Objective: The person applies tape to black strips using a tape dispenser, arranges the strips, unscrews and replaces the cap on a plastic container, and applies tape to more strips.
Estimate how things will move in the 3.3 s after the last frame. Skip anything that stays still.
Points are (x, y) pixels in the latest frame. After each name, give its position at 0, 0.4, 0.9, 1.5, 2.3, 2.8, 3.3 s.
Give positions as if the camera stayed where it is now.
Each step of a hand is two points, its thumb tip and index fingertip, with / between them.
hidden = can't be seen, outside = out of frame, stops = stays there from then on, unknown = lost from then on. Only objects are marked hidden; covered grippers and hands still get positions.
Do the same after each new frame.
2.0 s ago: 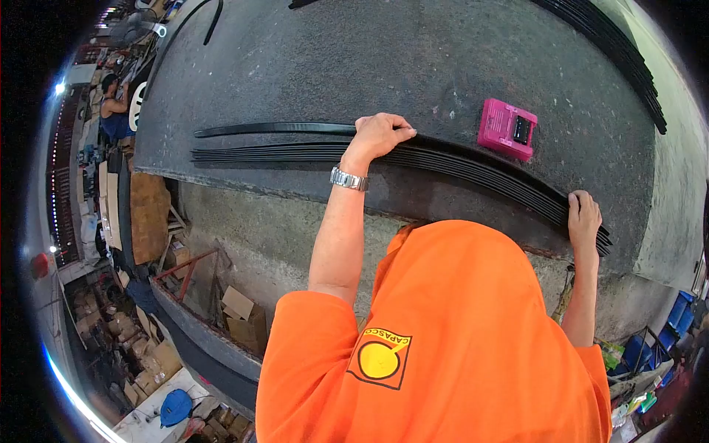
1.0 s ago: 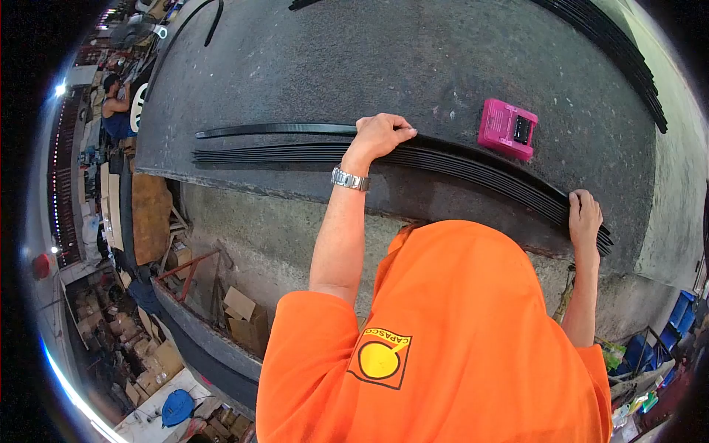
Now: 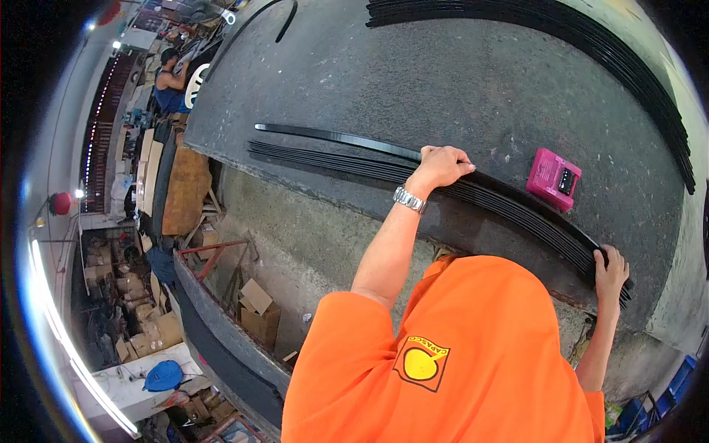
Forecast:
long flexible black strip: (485, 178) (474, 169) (464, 139) (500, 146) (521, 150) (583, 181) (621, 226)
left hand: (473, 168)/(466, 168) (408, 142)/(405, 138) (464, 146)/(483, 136) (491, 150)/(508, 143) (537, 159)/(547, 155) (560, 172)/(563, 166) (565, 176)/(564, 167)
right hand: (602, 252)/(603, 249) (569, 232)/(566, 227) (504, 160)/(505, 159) (532, 172)/(535, 168) (570, 184)/(572, 178) (639, 250)/(642, 250) (662, 321)/(664, 320)

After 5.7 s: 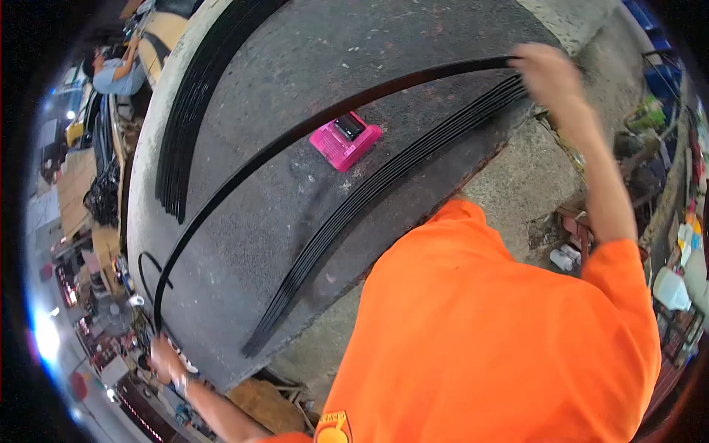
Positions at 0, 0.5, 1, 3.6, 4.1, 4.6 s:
long flexible black strip: (282, 141) (252, 208) (234, 259) hidden hidden hidden

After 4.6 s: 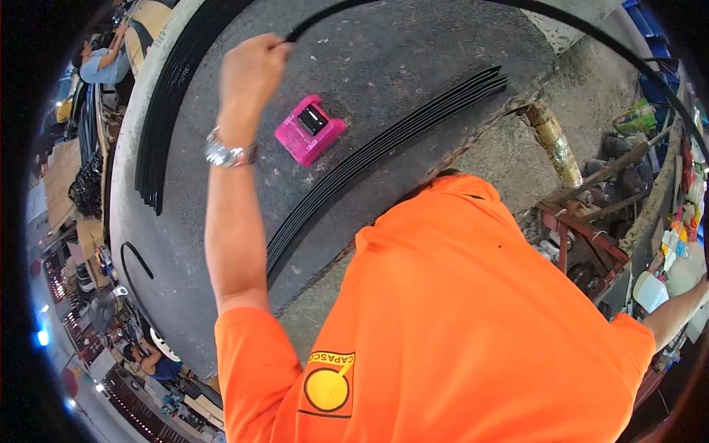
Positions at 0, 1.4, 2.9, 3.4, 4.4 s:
long flexible black strip: hidden (316, 72) (298, 88) stops

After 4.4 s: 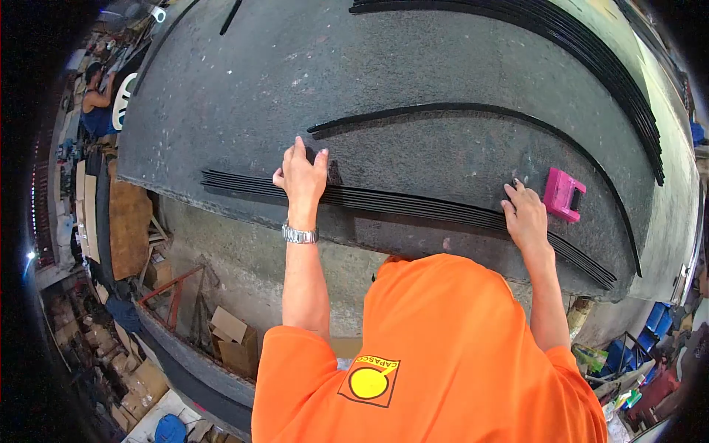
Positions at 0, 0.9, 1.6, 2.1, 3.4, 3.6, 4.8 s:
long flexible black strip: (515, 114) (515, 114) (534, 116) (544, 123) stops
left hand: (324, 153)/(299, 140) (320, 137)/(289, 110) (374, 175)/(349, 140) (469, 176)/(464, 157) (519, 197)/(491, 159) stops
right hand: (507, 204)/(510, 186) (507, 204)/(511, 187) (485, 195)/(484, 180) (527, 222)/(533, 201) (523, 221)/(537, 195) (530, 225)/(546, 201) (515, 220)/(529, 195)

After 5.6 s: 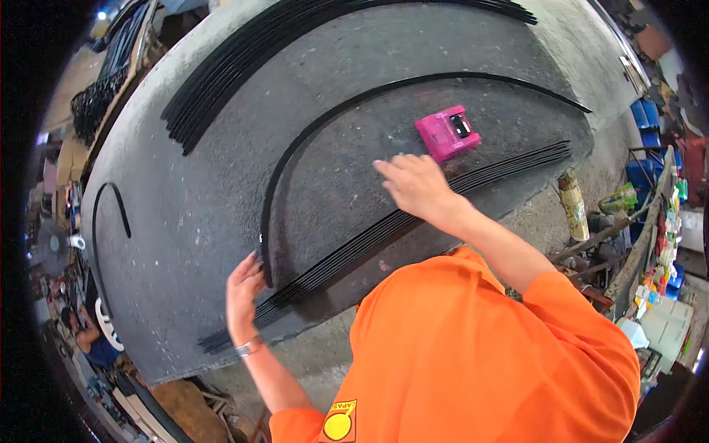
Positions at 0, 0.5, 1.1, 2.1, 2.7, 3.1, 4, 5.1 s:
long flexible black strip: (354, 100) (388, 86) (425, 79) (417, 93) (414, 126) (406, 137) (347, 43) (349, 27)
left hand: (257, 278)/(254, 253) (268, 235)/(260, 216) (325, 215)/(307, 196) (245, 202)/(241, 193) (181, 226)/(172, 219) (195, 230)/(186, 223) (209, 150)/(204, 141) (282, 133)/(266, 126)
right hand: (389, 184)/(380, 163) (378, 187)/(380, 177) (532, 118)/(533, 111) (562, 91)/(552, 72) (590, 84)/(588, 67) (598, 83)/(598, 67) (517, 27)/(508, 14) (499, 25)/(506, 24)

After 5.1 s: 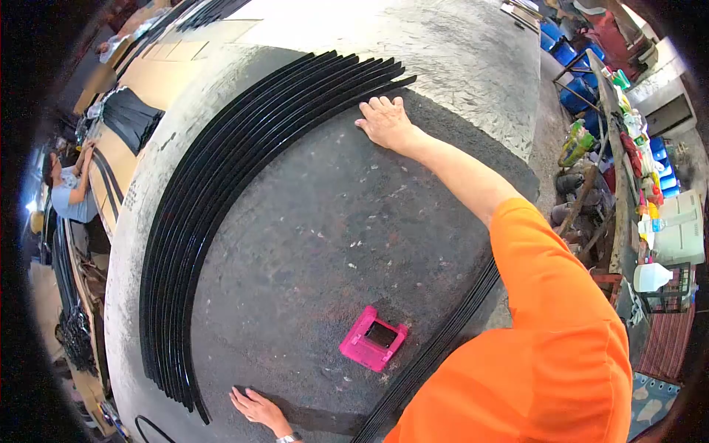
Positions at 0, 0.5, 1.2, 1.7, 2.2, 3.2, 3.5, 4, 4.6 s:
long flexible black strip: (236, 190) (236, 190) (236, 190) (184, 326) (186, 312) (223, 191) stops
bundle of straight black strips: (432, 349) (432, 349) (432, 349) (432, 349) (432, 349) (432, 349) (432, 349) (415, 343) (418, 344)
left hand: (247, 391)/(231, 389) (251, 393)/(238, 393) (253, 397)/(238, 398) (213, 422)/(197, 433) (197, 416)/(176, 412) (271, 440)/(258, 439) (374, 424)/(352, 419) (390, 404)/(366, 404) (397, 405)/(368, 405)
right hand: (360, 124)/(367, 112) (374, 110)/(384, 97) (419, 219)/(415, 199) (391, 416)/(371, 412) (394, 431)/(374, 426) (435, 402)/(431, 394) (472, 349)/(477, 330) (459, 321)/(457, 297) (456, 322)/(455, 298)

